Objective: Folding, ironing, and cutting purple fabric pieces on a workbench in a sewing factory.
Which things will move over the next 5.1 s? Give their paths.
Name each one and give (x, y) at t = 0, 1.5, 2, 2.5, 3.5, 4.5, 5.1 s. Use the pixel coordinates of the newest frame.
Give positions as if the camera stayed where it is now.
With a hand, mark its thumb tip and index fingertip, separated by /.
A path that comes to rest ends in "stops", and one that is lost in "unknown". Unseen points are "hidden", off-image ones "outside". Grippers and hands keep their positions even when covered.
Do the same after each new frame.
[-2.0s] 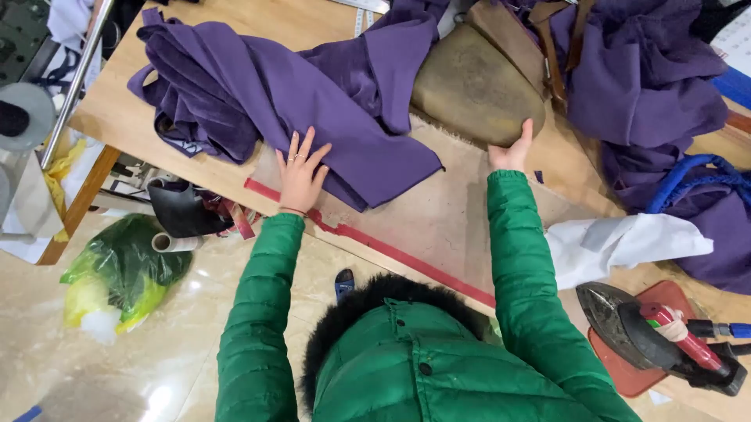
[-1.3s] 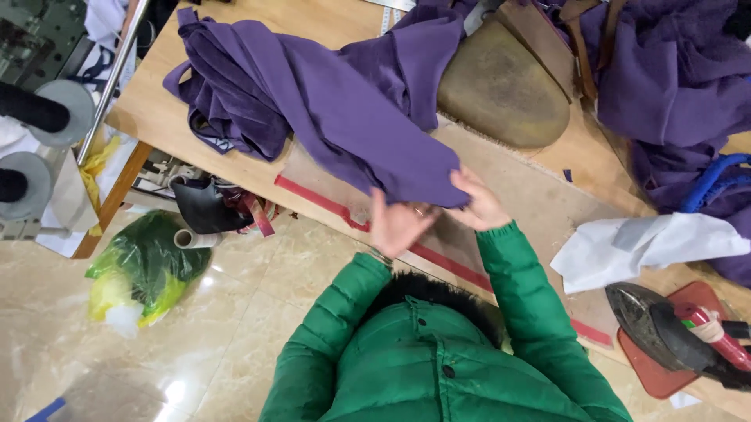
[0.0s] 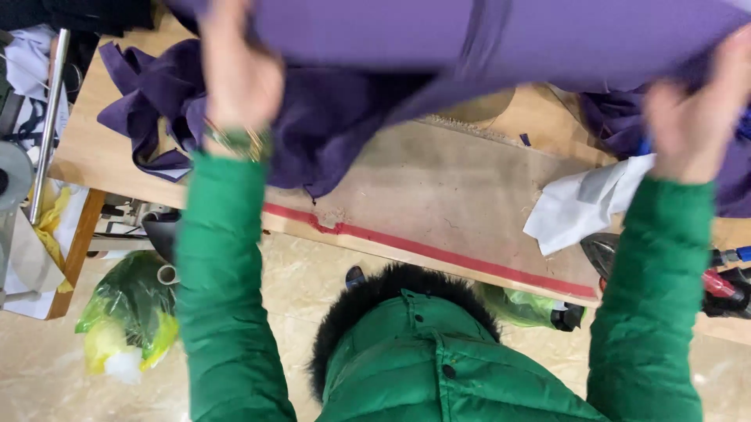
purple fabric garment: (375, 41) (340, 71) (349, 77) (337, 115) (337, 111) (338, 106) (349, 106)
left hand: outside (275, 63)/(271, 74) (270, 124)/(261, 127) (271, 200)/(258, 196) (281, 178)/(269, 180) (441, 215)/(437, 186) (441, 215)/(439, 188)
right hand: (737, 31)/(726, 2) (568, 114)/(572, 96) (599, 105)/(600, 89) (531, 199)/(525, 191) (529, 185)/(534, 188) (511, 147)/(518, 142) (502, 178)/(506, 161)

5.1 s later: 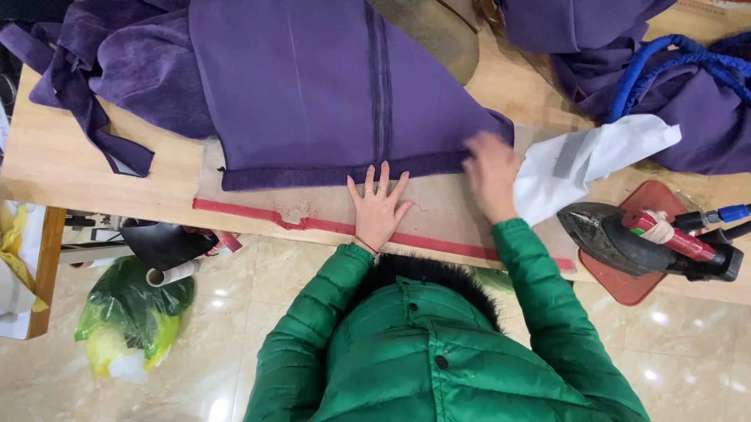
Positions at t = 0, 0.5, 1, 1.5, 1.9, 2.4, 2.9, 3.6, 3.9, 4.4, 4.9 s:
white pressing cloth: (583, 159) (583, 159) (583, 159) (583, 159) (583, 159) (583, 159) (595, 160) (548, 156) (547, 156) (548, 159) (534, 167)
left hand: (411, 201)/(407, 173) (415, 201)/(410, 171) (426, 202)/(413, 173) (486, 213)/(485, 177) (497, 210)/(495, 177) (501, 209)/(502, 180) (500, 210)/(499, 177) (494, 217)/(481, 200) (417, 209)/(401, 172) (411, 206)/(403, 175) (415, 206)/(408, 176)
right hand: (472, 157)/(474, 139) (472, 193)/(486, 171) (479, 200)/(496, 179) (484, 203)/(496, 181) (490, 209)/(497, 187) (563, 212)/(577, 195) (558, 191)/(557, 192) (475, 193)/(475, 167) (464, 200)/(471, 168) (462, 195)/(464, 171) (435, 200)/(432, 177)

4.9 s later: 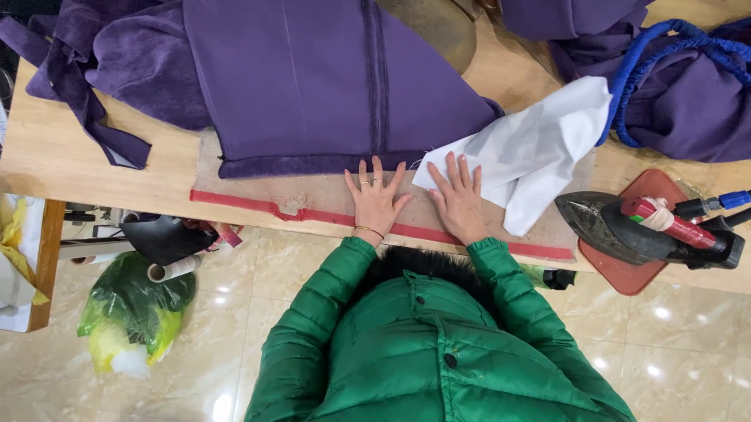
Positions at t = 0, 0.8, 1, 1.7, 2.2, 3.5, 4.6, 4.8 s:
white pressing cloth: (528, 150) (513, 138) stops
steam iron with red handle: (643, 229) (634, 230) (613, 216) (489, 171) (498, 170) (481, 171) stops
left hand: (411, 195)/(403, 164) (409, 192)/(400, 162) (410, 192)/(401, 163) (390, 194)/(380, 166) (376, 196)/(364, 169) (408, 199)/(405, 170) (411, 187)/(404, 162) (402, 176)/(397, 159)
right hand: (431, 188)/(428, 164) (622, 230)/(640, 209) (604, 210)/(633, 177) (474, 179)/(497, 159) (490, 178)/(504, 151) (476, 174)/(498, 154) (476, 180)/(502, 162) (473, 178)/(500, 161)

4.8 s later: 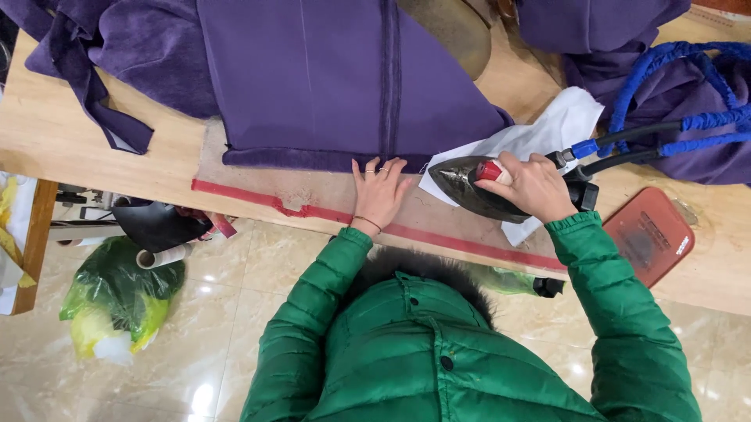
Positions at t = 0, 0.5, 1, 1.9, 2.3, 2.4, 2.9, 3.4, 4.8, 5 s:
white pressing cloth: (534, 145) (534, 145) (534, 145) (578, 171) (664, 201) (640, 185) (616, 188) (604, 192) stops
steam iron with red handle: (502, 186) (532, 203) (638, 240) stops
left hand: (409, 180)/(405, 162) (406, 186)/(405, 163) (415, 191)/(411, 163) (409, 204)/(405, 169) stops
right hand: (481, 187)/(508, 172) (519, 192)/(532, 177) (642, 210)/(633, 218) (596, 173)/(596, 165) (694, 149)/(697, 148) (674, 138)/(679, 139) (549, 152)/(546, 138) (512, 169)/(515, 170) (482, 206)/(502, 178) (487, 206)/(505, 180)

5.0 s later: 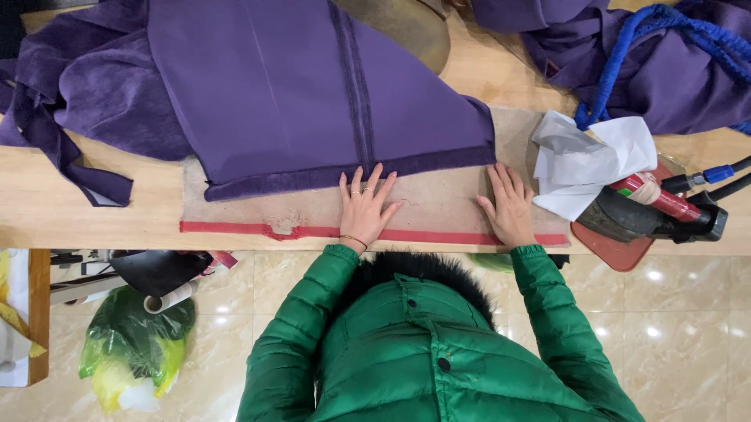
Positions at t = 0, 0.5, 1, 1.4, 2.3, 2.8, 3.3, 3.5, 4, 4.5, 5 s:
white pressing cloth: (589, 162) (570, 165) (523, 97) (601, 7) (561, 48) stops
steam iron with red handle: (638, 209) (638, 209) (638, 209) (638, 209) (624, 205) (555, 180) (534, 185) (512, 186) (450, 194) (415, 199) (386, 203)
left hand: (400, 204)/(395, 174) (402, 202)/(394, 173) (397, 202)/(375, 170) (405, 201)/(390, 168) (480, 198)/(474, 161) (480, 196)/(475, 160) (400, 202)/(380, 174) (392, 201)/(371, 174) (377, 206)/(366, 179) (328, 201)/(311, 184) (305, 215)/(287, 191)
right hand: (477, 196)/(490, 167) (592, 138)/(607, 129) (554, 82)/(563, 78) (634, 51)/(684, 14) (606, 201)/(633, 189) (535, 167)/(563, 156) (513, 173)/(544, 164) (491, 177)/(522, 165) (434, 190)/(463, 172) (401, 195)/(430, 178) (376, 200)/(405, 182)

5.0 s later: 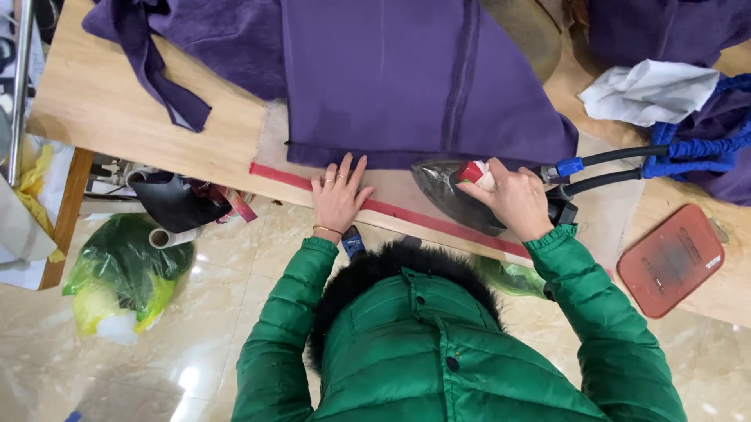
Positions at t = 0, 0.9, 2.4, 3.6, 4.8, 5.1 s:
steam iron with red handle: (483, 195) (408, 189) (317, 187) (483, 196) (676, 244) (705, 251)
left hand: (374, 186)/(364, 158) (324, 186)/(303, 160) (250, 174)/(244, 166) (338, 178)/(331, 161) (365, 179)/(349, 152) (318, 178)/(300, 152)
right hand: (461, 190)/(493, 179) (394, 183)/(422, 163) (302, 182)/(330, 160) (463, 190)/(496, 177) (686, 209)/(699, 217) (608, 171)/(634, 140)

